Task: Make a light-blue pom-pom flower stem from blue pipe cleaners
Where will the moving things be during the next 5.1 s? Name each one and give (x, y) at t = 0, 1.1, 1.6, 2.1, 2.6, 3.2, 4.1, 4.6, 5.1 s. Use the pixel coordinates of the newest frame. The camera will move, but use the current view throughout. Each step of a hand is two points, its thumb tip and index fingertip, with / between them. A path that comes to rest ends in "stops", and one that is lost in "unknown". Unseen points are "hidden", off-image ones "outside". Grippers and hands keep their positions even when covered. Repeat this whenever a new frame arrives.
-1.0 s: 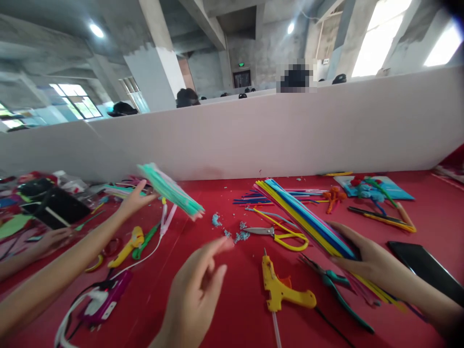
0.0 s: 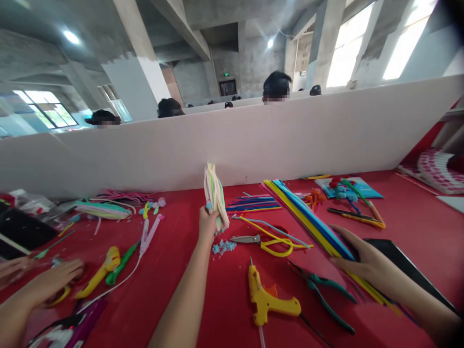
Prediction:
bundle of bright multicolored pipe cleaners: (319, 231) (172, 230) (172, 230) (172, 230) (196, 189) (209, 201) stops
bundle of pastel pipe cleaners: hidden (237, 209) (264, 215) (291, 214) (300, 208) (349, 212) hidden hidden (305, 308)
right hand: (330, 255)/(328, 228) (233, 207)/(243, 184) (263, 205)/(266, 203) (291, 206)/(293, 204) (303, 209)/(304, 207) (311, 208)/(312, 197) unknown

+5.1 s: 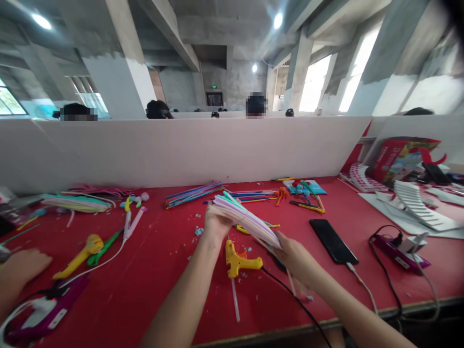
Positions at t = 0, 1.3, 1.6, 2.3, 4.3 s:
bundle of pastel pipe cleaners: (252, 224) (258, 231) (257, 241) (298, 202) (310, 199)
small bunch of dark blue and pink pipe cleaners: (246, 196) (246, 196) (246, 196) (246, 196) (245, 178)
single yellow pipe cleaner: (272, 226) (272, 226) (272, 226) (256, 218) (249, 178)
right hand: (278, 247)/(272, 242) (280, 237)/(277, 236) (274, 256)/(279, 253) (296, 223)/(300, 230) (305, 220)/(309, 223)

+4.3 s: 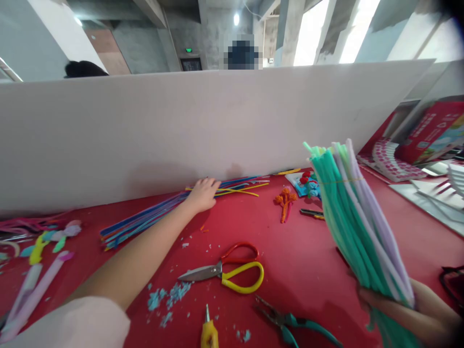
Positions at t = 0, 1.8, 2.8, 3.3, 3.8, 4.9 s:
bundle of pastel pipe cleaners: (366, 246) (319, 253) (266, 232) stops
yellow hot glue gun: (210, 336) (210, 336) (210, 336) outside (309, 276) (337, 279)
small bunch of dark blue and pink pipe cleaners: (232, 184) (209, 201) stops
left hand: (212, 199)/(219, 185) (198, 220)/(202, 216) (158, 268)/(165, 262) (168, 306)/(175, 299) outside (232, 272)/(222, 246)
right hand: (356, 289)/(356, 281) (330, 274)/(327, 262) (277, 268)/(266, 255) outside outside/(316, 320) outside/(347, 316)

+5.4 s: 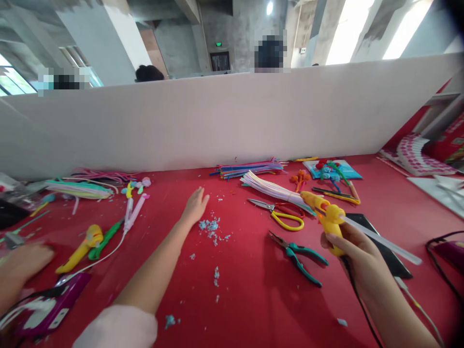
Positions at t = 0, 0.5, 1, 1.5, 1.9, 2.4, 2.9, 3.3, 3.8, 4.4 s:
yellow hot glue gun: (328, 217) (330, 223) (330, 229) (337, 247) (366, 253) (385, 263) (342, 245) (346, 244) (345, 237) (355, 243)
teal-handled pliers: (291, 250) (291, 250) (291, 250) (291, 250) (291, 250) (291, 250) (291, 250) (291, 250) (300, 256) (269, 262)
pile of light-blue fuzz scraps: (210, 226) (210, 238) (213, 240) (208, 264) (216, 289) (216, 275) (205, 251) (205, 232) (205, 216) (205, 216)
left hand: (209, 197)/(205, 191) (218, 224)/(221, 213) (226, 222)/(233, 215) (213, 238)/(221, 228) outside (249, 303)/(252, 262) (205, 307)/(212, 264) (220, 208)/(217, 195) (305, 275)/(313, 270) (274, 277)/(281, 277)
right hand: (328, 232)/(326, 226) (328, 239)/(328, 229) (328, 247)/(327, 238) (336, 270)/(333, 255) (367, 283)/(362, 263) (382, 291)/(375, 272) (342, 268)/(338, 255) (347, 266)/(341, 253) (345, 257)/(338, 244) (359, 256)/(352, 251)

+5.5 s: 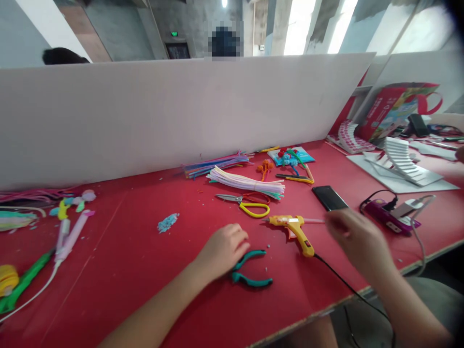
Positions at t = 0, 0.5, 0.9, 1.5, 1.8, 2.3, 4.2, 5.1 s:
scissors with red and yellow handles: (241, 201) (241, 201) (242, 201) (256, 175) (271, 176) (261, 184) (253, 191) (236, 198)
left hand: (248, 247)/(248, 246) (217, 246)/(221, 248) (227, 253)/(229, 255) (230, 213)/(233, 209) (259, 215)/(262, 201) (223, 214)/(219, 198) (236, 237)/(244, 217) (186, 209)/(186, 200)
right hand: (322, 226)/(319, 223) (260, 241)/(259, 250) (247, 203)/(248, 200) (270, 185)/(271, 176) (288, 189)/(289, 179) (278, 198)/(278, 188) (268, 203)/(265, 194) (254, 205)/(247, 196)

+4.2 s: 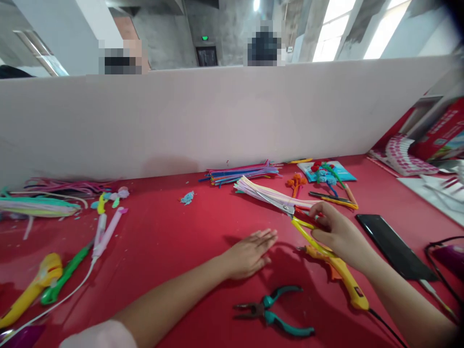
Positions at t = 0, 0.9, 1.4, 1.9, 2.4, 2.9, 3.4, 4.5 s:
bundle of pastel pipe cleaners: (274, 197) (274, 197) (274, 197) (274, 197) (274, 197) (274, 197) (274, 197) (225, 269)
teal-handled pliers: (268, 310) (268, 310) (268, 310) (268, 310) (275, 249) (366, 239) (327, 213) (313, 217)
scissors with red and yellow handles: (293, 212) (271, 216) (262, 213) (281, 200) (307, 196) (371, 192) (335, 192) (260, 213)
left hand: (270, 262)/(277, 239) (215, 219)/(213, 208) (215, 229)/(221, 231) (279, 288)/(279, 258) (282, 265)/(284, 261) (360, 246)/(357, 245) (314, 213)/(317, 212) (235, 239)/(244, 230)
right hand: (315, 232)/(312, 221) (294, 229)/(286, 217) (283, 222)/(276, 212) (291, 212)/(290, 201) (318, 207)/(317, 196) (380, 209)/(382, 195) (344, 204)/(345, 195) (268, 204)/(261, 201)

